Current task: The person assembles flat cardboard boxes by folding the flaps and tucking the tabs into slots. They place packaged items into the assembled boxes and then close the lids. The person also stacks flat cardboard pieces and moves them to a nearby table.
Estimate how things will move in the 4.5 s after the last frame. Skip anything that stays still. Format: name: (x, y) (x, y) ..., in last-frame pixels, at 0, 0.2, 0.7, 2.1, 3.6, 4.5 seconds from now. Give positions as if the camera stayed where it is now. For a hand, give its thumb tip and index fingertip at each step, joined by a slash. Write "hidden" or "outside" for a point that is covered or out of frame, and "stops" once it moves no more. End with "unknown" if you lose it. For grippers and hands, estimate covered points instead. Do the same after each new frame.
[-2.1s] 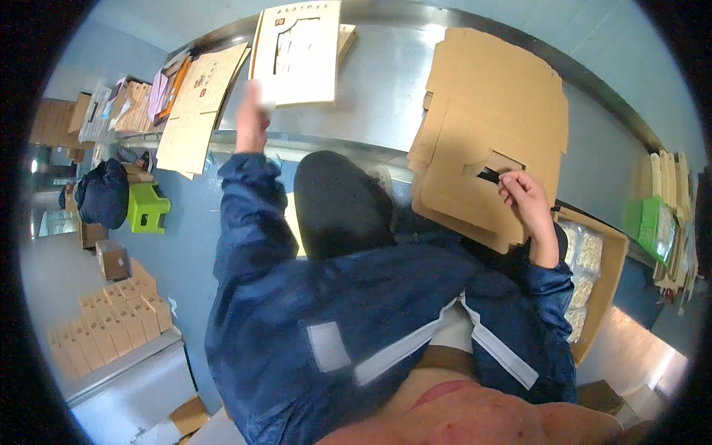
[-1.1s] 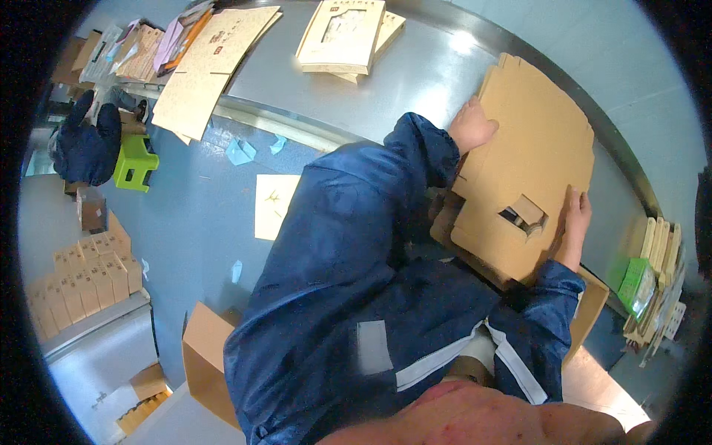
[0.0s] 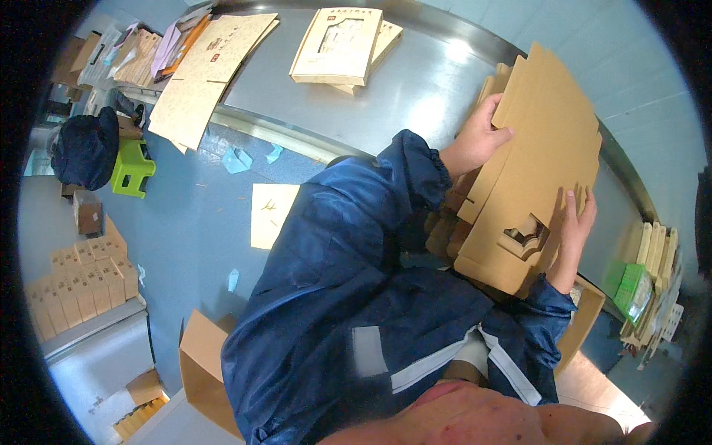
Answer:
printed cardboard box with window lid: (338, 44) (338, 44) (306, 35) (509, 277) (529, 295) (529, 296)
stack of flat cardboard box blanks: (534, 169) (531, 166) (504, 164) (610, 289) stops
clear packet of pale food slices: hidden hidden hidden hidden (527, 286) (507, 266)
left hand: (515, 132)/(512, 98) (504, 119)/(499, 89) (284, 84)/(274, 61) (482, 253)/(488, 212) (571, 230)/(576, 208) (545, 215)/(547, 193)
right hand: (572, 192)/(589, 188) (568, 189)/(582, 182) (526, 186)/(544, 173) (546, 231)/(571, 221) (584, 236)/(587, 236) (563, 277)/(571, 266)

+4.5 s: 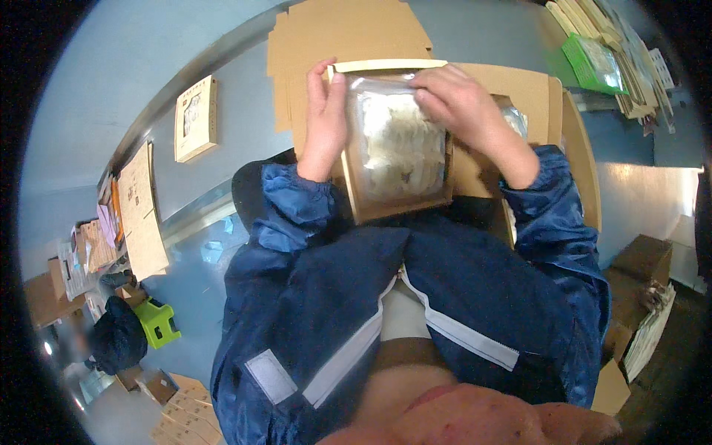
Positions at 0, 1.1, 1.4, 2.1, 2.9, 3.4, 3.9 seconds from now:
printed cardboard box with window lid: (428, 145) (177, 274) (191, 220) (391, 68) (366, 69) stops
printed cardboard box with window lid: (197, 119) (197, 119) (197, 119) (207, 116) (197, 179) (203, 139) (320, 170)
clear packet of pale food slices: (397, 142) (251, 96) (246, 126) stops
left hand: (339, 78)/(334, 65) (168, 332)/(167, 319) (161, 283)/(163, 267) (189, 145)/(185, 152) (193, 213)/(200, 207) (195, 207)/(193, 187) (275, 178)/(267, 155)
right hand: (425, 98)/(422, 83) (231, 66)/(237, 64) (206, 113)/(212, 98) (445, 56)/(447, 62) (415, 30)/(423, 18) (194, 46)/(192, 38) (240, 126)/(244, 104)

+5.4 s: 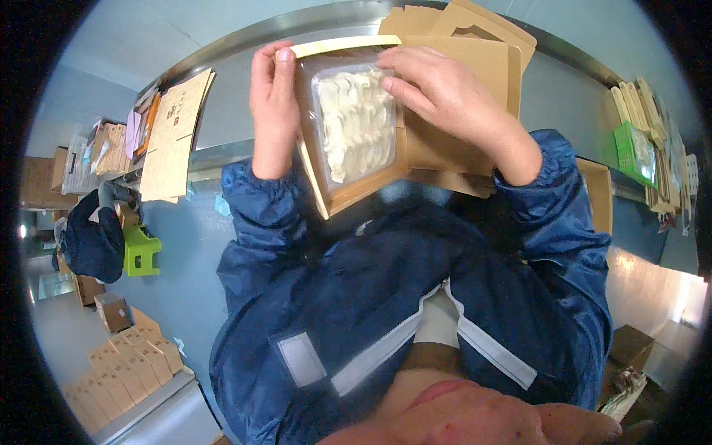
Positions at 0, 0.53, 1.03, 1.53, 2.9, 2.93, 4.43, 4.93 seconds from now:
printed cardboard box with window lid: (384, 128) (354, 162) (154, 215) (240, 127) (564, 161) (555, 166) (528, 201) (523, 210)
clear packet of pale food slices: (355, 125) (346, 166) (299, 53) hidden (284, 106) stops
left hand: (286, 52)/(291, 45) (271, 114)/(286, 109) (151, 279)/(152, 266) (182, 157)/(194, 145) (544, 105)/(543, 79) (550, 114)/(549, 89) (500, 156)/(491, 153) (489, 177)/(476, 177)
right hand: (385, 88)/(379, 66) (352, 106)/(347, 95) (341, 7)/(349, 5) (398, 46)/(406, 24) (604, 188)/(621, 172) (605, 180)/(621, 165) (568, 157)/(574, 160) (557, 168)/(562, 168)

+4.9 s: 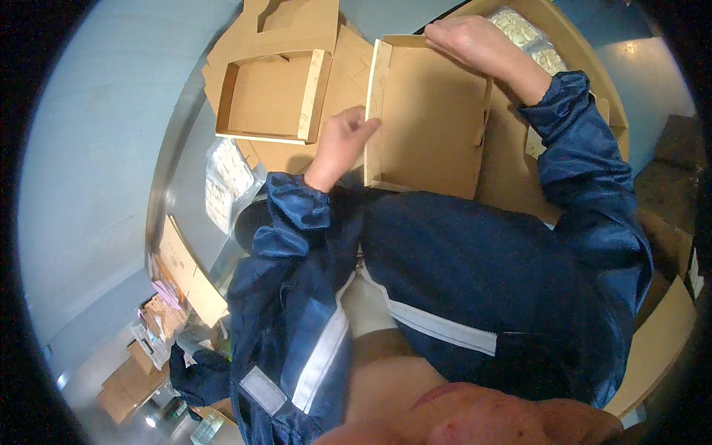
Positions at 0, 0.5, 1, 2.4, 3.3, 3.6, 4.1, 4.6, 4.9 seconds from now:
printed cardboard box with window lid: (439, 120) (445, 130) (452, 135) (472, 126) (476, 137) (485, 110) (430, 81) (406, 48) (410, 63)
left hand: (378, 122)/(369, 132) (378, 118)/(375, 129) (386, 122)/(384, 127) (420, 96)/(410, 101) (421, 101)/(420, 105) (423, 143)/(397, 85) (338, 85)/(351, 75) (372, 113)/(385, 107) (362, 124)/(358, 108)
right hand: (435, 43)/(442, 37) (413, 77)/(409, 56) (414, 65)/(407, 64) (438, 72)/(424, 72) (424, 83)/(435, 94) (405, 67)/(410, 82) (437, 167)/(424, 140) (395, 139)/(385, 127) (486, 40)/(491, 23)

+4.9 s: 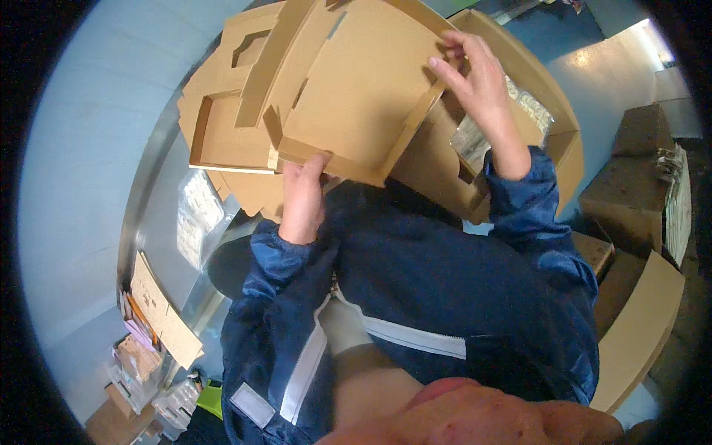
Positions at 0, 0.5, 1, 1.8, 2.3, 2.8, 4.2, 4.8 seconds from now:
printed cardboard box with window lid: (228, 111) (228, 111) (228, 111) (228, 111) (228, 111) (219, 96) (276, 162) (266, 147)
printed cardboard box with window lid: (367, 95) (359, 97) (364, 92) (379, 109) (387, 100) (426, 23) (398, 25) (398, 25)
left hand: (326, 152)/(322, 138) (303, 117)/(299, 111) (384, 129)/(377, 134) (340, 154)/(324, 129) (331, 142)/(298, 121) (285, 86)/(256, 71) (267, 148)/(269, 141) (250, 184)/(231, 173)
right hand: (433, 69)/(437, 52) (425, 104)/(416, 94) (414, 98)/(418, 91) (443, 60)/(448, 50) (478, 54)/(469, 43) outside (298, 131)/(302, 129) (306, 63)/(308, 61)

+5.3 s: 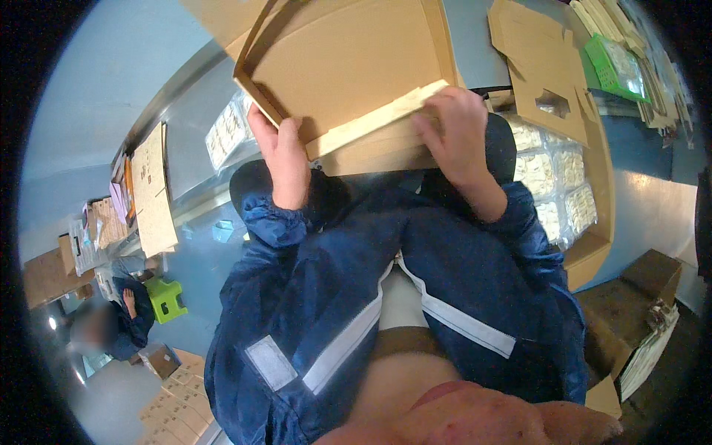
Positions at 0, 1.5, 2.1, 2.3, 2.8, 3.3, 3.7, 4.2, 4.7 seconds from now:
printed cardboard box with window lid: (345, 67) (343, 164) (299, 125) (286, 134) (274, 141) (287, 145) (295, 144) (332, 115) (411, 5)
left hand: (294, 118)/(276, 95) (354, 79)/(358, 74) (374, 95)/(376, 82) (372, 98)/(356, 76) (349, 93)/(304, 72) (358, 105)/(322, 83) (386, 122)/(383, 88) (251, 74)/(246, 71) outside
right hand: (421, 113)/(437, 103) (379, 111)/(394, 119) (390, 104)/(388, 105) (380, 114)/(381, 109) (380, 147)/(384, 150) (368, 142)/(372, 138) (387, 138)/(388, 102) (440, 68)/(426, 57) (512, 64)/(524, 56)

